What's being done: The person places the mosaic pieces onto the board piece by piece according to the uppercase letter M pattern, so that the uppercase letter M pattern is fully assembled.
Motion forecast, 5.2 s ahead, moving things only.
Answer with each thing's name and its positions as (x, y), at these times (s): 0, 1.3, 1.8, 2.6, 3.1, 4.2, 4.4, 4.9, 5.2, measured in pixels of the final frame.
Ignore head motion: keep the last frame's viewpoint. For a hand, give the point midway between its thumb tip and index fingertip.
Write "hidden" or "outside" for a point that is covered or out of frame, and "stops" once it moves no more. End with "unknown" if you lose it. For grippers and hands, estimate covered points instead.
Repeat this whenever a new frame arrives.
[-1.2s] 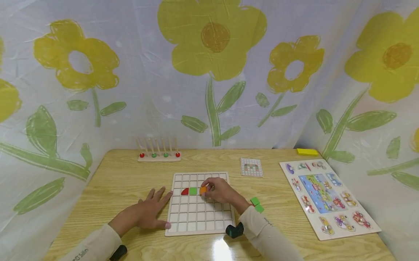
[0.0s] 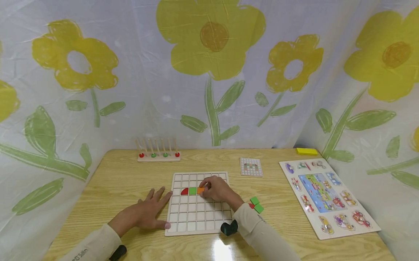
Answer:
right hand: (195, 190) (196, 190) (201, 188) (223, 186) (228, 190) (231, 198) stops

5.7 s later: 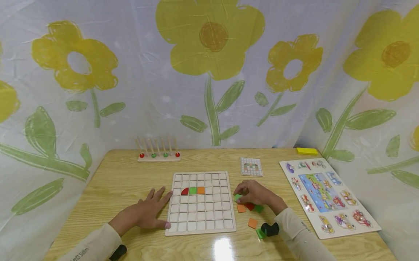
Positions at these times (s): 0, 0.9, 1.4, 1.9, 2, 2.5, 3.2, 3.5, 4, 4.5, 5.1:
green square tile: (238, 197) (237, 193) (236, 193) (233, 192) (232, 192) (228, 191) (221, 191) (219, 191) (216, 190) (213, 190) (210, 189)
right hand: (230, 197) (228, 193) (226, 193) (224, 193) (224, 193) (221, 191) (214, 191) (212, 191) (209, 191) (207, 189) (205, 188)

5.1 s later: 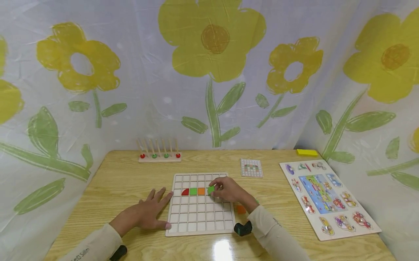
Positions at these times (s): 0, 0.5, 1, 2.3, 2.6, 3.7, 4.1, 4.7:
right hand: (205, 189) (205, 190) (204, 191) (203, 190) (205, 186) (230, 187) (238, 196) (242, 207)

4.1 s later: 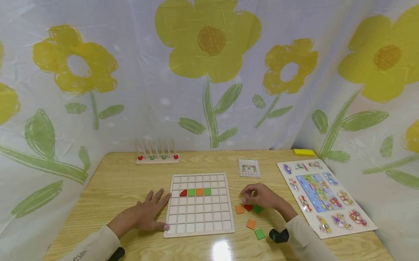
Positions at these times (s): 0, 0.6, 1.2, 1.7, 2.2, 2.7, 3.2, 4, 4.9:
red quarter-circle tile: (248, 207) (247, 207) (247, 206) (247, 207) (246, 206) (245, 203) (242, 200) (232, 195) (222, 193)
right hand: (236, 196) (240, 207) (240, 207) (239, 207) (238, 207) (236, 204) (232, 200) (224, 194) (216, 191)

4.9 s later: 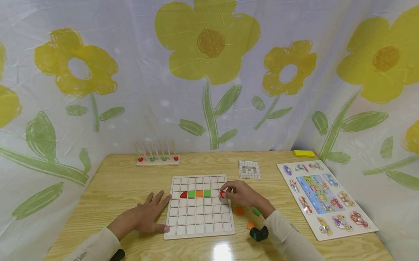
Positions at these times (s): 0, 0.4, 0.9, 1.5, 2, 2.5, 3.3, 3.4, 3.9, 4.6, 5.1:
right hand: (217, 192) (213, 192) (212, 191) (210, 191) (210, 192) (211, 192) (211, 194) (211, 194) (212, 193) (225, 187) (233, 191)

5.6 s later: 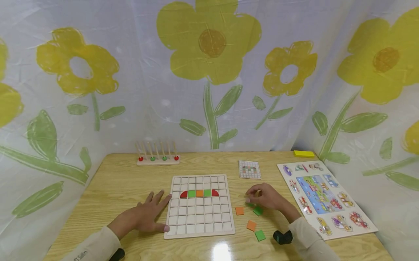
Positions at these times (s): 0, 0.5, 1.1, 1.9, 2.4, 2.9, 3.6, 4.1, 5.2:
green square tile: (251, 203) (251, 202) (251, 202) (249, 202) (244, 198) (233, 195) (213, 195) (202, 199) (187, 201)
right hand: (241, 196) (243, 200) (244, 201) (243, 200) (236, 195) (225, 194) (207, 194) (195, 196) (183, 200)

